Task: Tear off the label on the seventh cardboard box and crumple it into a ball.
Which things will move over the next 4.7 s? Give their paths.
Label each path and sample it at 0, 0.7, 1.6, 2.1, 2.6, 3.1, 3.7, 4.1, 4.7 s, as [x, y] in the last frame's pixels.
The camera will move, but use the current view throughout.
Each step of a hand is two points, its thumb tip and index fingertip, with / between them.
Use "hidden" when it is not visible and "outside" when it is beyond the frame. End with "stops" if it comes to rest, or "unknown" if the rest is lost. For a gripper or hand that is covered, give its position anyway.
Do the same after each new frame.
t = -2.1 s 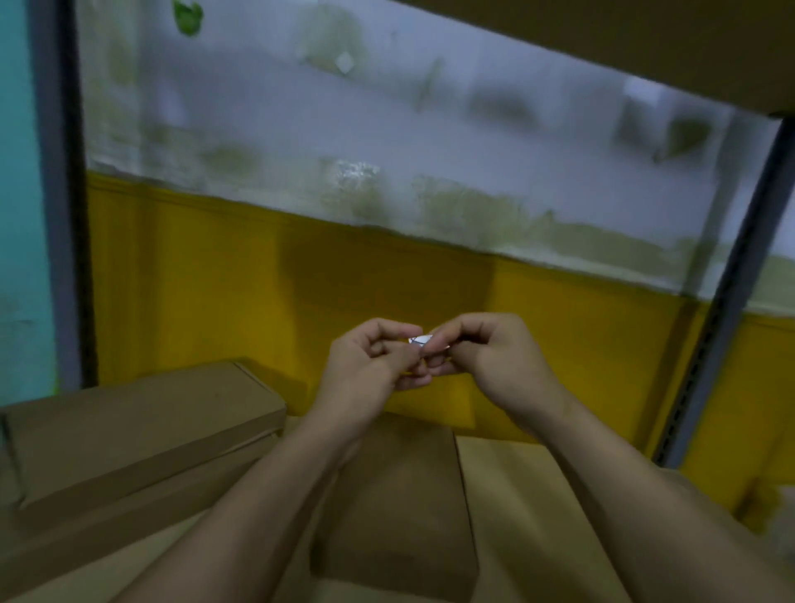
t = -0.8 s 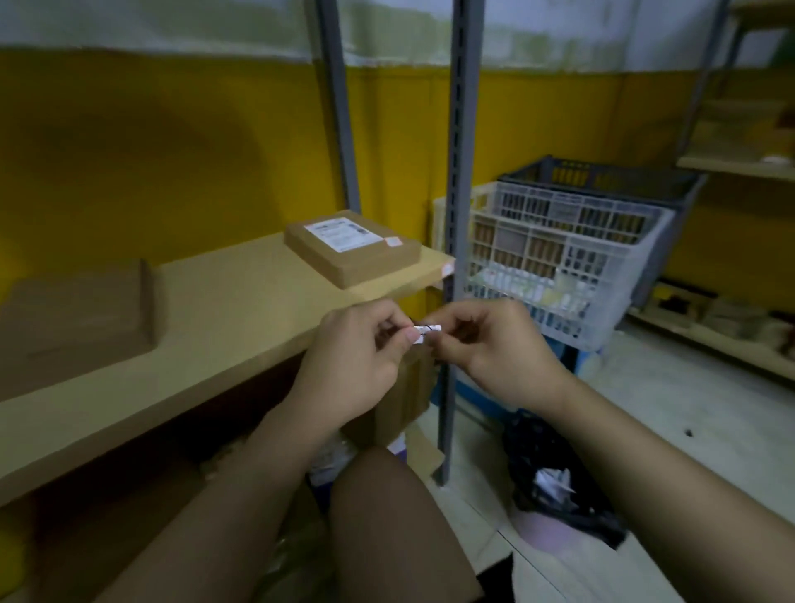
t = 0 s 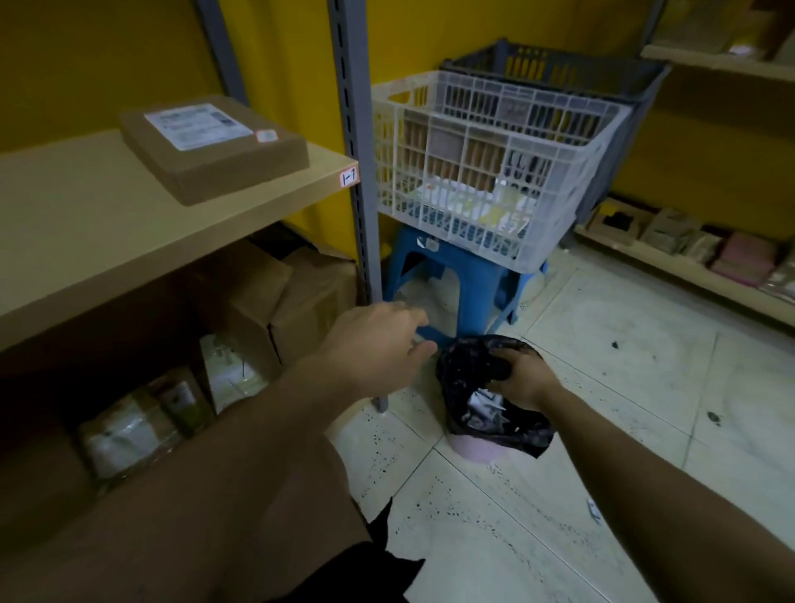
left hand: [435, 334]/[426, 317] [120, 184]/[119, 141] outside unknown
right hand: [485, 388]/[496, 353] [192, 208]/[171, 108] outside unknown

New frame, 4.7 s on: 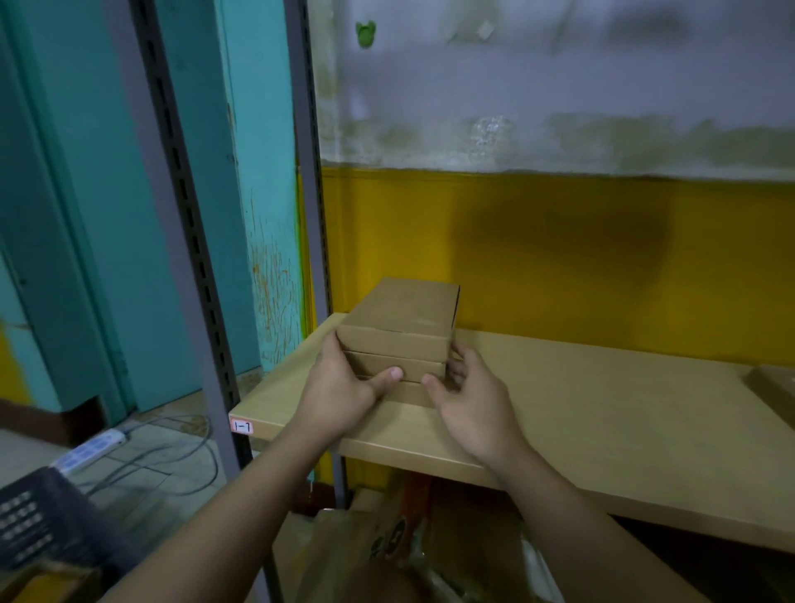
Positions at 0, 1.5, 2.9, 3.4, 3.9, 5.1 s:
plain brown cardboard box: [402, 392] [394, 377] stops
cardboard box with red-bordered sticker: [778, 389] [710, 422] [640, 413] [635, 417] [638, 417] [630, 418]
white barcode shipping label: hidden [627, 393] [572, 413] [565, 422] [586, 426] [565, 421]
left hand: [403, 368]/[348, 322] [662, 375]/[644, 375] [595, 351]/[623, 352] [596, 353]/[617, 358] [598, 346]/[619, 351] [589, 354]/[617, 357]
right hand: [423, 375]/[447, 334] [729, 427]/[739, 445] [618, 344]/[622, 353] [628, 346]/[612, 352] [631, 346]/[609, 338] [626, 346]/[616, 353]

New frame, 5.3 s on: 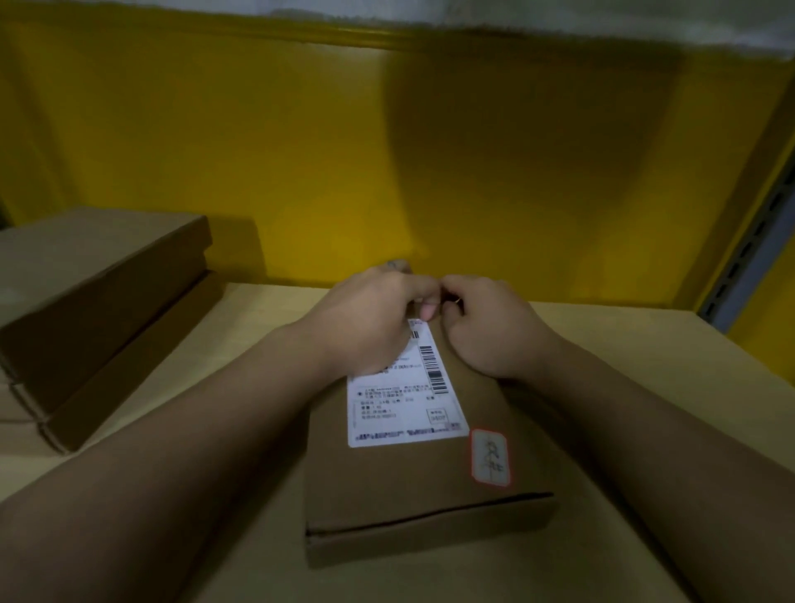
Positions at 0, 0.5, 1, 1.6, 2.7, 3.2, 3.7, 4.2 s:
cardboard box with red-bordered sticker: [415, 423] [410, 423] [410, 432] [408, 434] stops
left hand: [393, 313]/[429, 318] [423, 308]/[434, 309] [448, 340]/[433, 315] [451, 339]/[428, 324] [458, 336]/[429, 324] [454, 333]/[429, 321] [447, 331]/[439, 312] [420, 309]/[423, 316]

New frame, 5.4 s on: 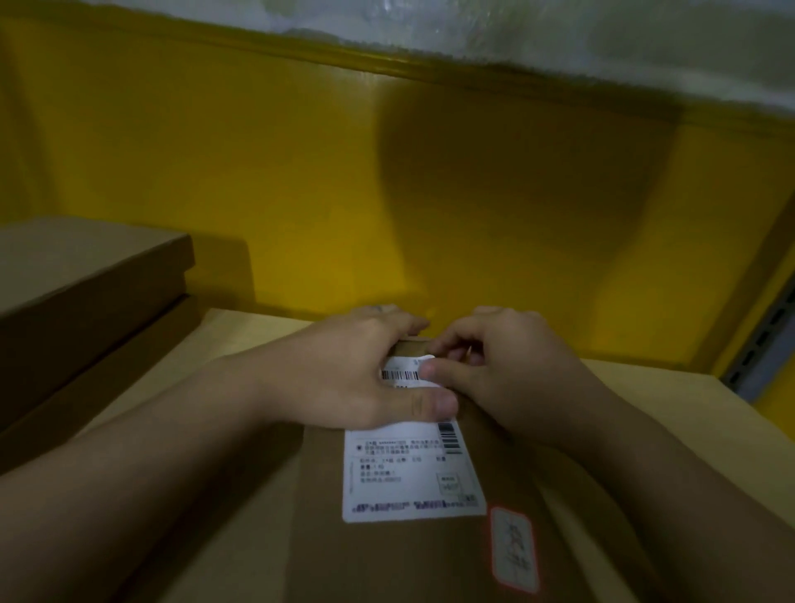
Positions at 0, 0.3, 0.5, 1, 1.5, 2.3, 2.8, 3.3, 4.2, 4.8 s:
cardboard box with red-bordered sticker: [420, 495] [425, 491] [424, 493] [437, 471] [443, 466] stops
white barcode shipping label: [410, 443] [414, 443] [414, 444] [432, 422] [433, 416] stops
left hand: [467, 404]/[439, 324] [463, 408]/[415, 364] [461, 422]/[429, 365] [457, 404]/[442, 353] [463, 394]/[438, 342] [463, 392]/[436, 343] [454, 405]/[429, 316] [452, 406]/[430, 321] [456, 403]/[431, 316] [455, 405]/[443, 325]
right hand: [413, 360]/[422, 354] [420, 346]/[426, 357] [431, 353]/[433, 363] [468, 356]/[463, 357] [464, 323]/[458, 330] [464, 338]/[457, 339] [428, 341]/[443, 352] [450, 344]/[440, 345] [438, 318]/[436, 309] [436, 336]/[422, 319]

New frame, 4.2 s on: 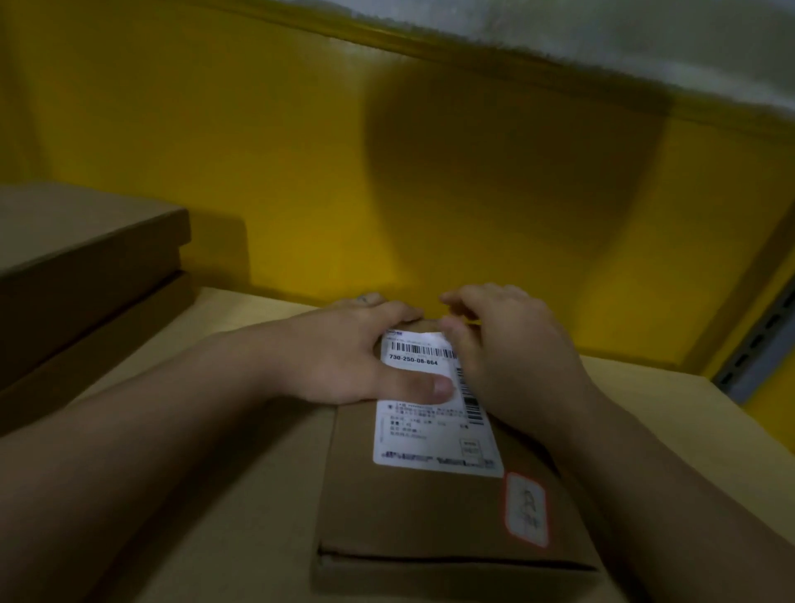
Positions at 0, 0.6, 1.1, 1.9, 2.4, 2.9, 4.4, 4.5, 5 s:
cardboard box with red-bordered sticker: [443, 450] [442, 449] [441, 447] [441, 446] [442, 439] [440, 436] [438, 440] [438, 438] [437, 432]
left hand: [457, 392]/[432, 305] [456, 394]/[444, 314] [449, 387]/[431, 308] [453, 388]/[436, 310] [450, 381]/[445, 322] [457, 381]/[448, 336] [443, 387]/[433, 318] [428, 388]/[431, 310] [394, 311]/[427, 306]
right hand: [441, 307]/[437, 297] [437, 325]/[424, 307] [443, 303]/[442, 297] [441, 321]/[424, 318] [424, 324]/[427, 332] [430, 322]/[430, 330] [440, 313]/[434, 322] stops

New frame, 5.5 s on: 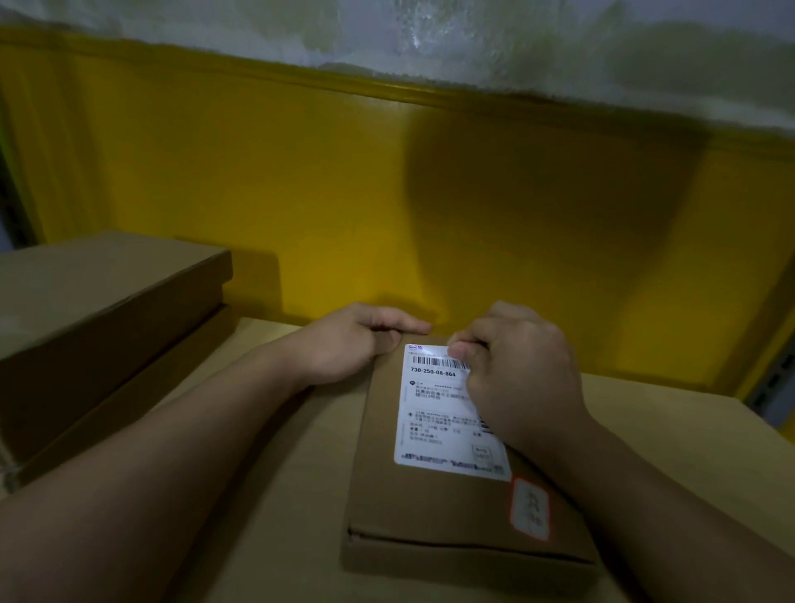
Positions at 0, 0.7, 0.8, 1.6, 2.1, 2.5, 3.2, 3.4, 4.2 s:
cardboard box with red-bordered sticker: [458, 454] [456, 449] [455, 448] [460, 447] [453, 451] [452, 444] [460, 440] stops
white barcode shipping label: [447, 412] [446, 408] [446, 409] [445, 409] [441, 410] [442, 404] [451, 396] stops
left hand: [401, 333]/[435, 329] [400, 332]/[429, 334] [402, 331]/[429, 328] [405, 322]/[425, 334] [403, 321]/[423, 331] [403, 321]/[425, 333] [403, 318]/[423, 327] [401, 316]/[421, 326] [413, 332]/[417, 327]
right hand: [455, 341]/[451, 350] [449, 322]/[448, 310] [421, 340]/[433, 308] [414, 337]/[419, 338] [414, 334]/[415, 327] [434, 331]/[433, 333] [449, 355]/[446, 309] [449, 354]/[445, 326] [441, 348]/[438, 328]

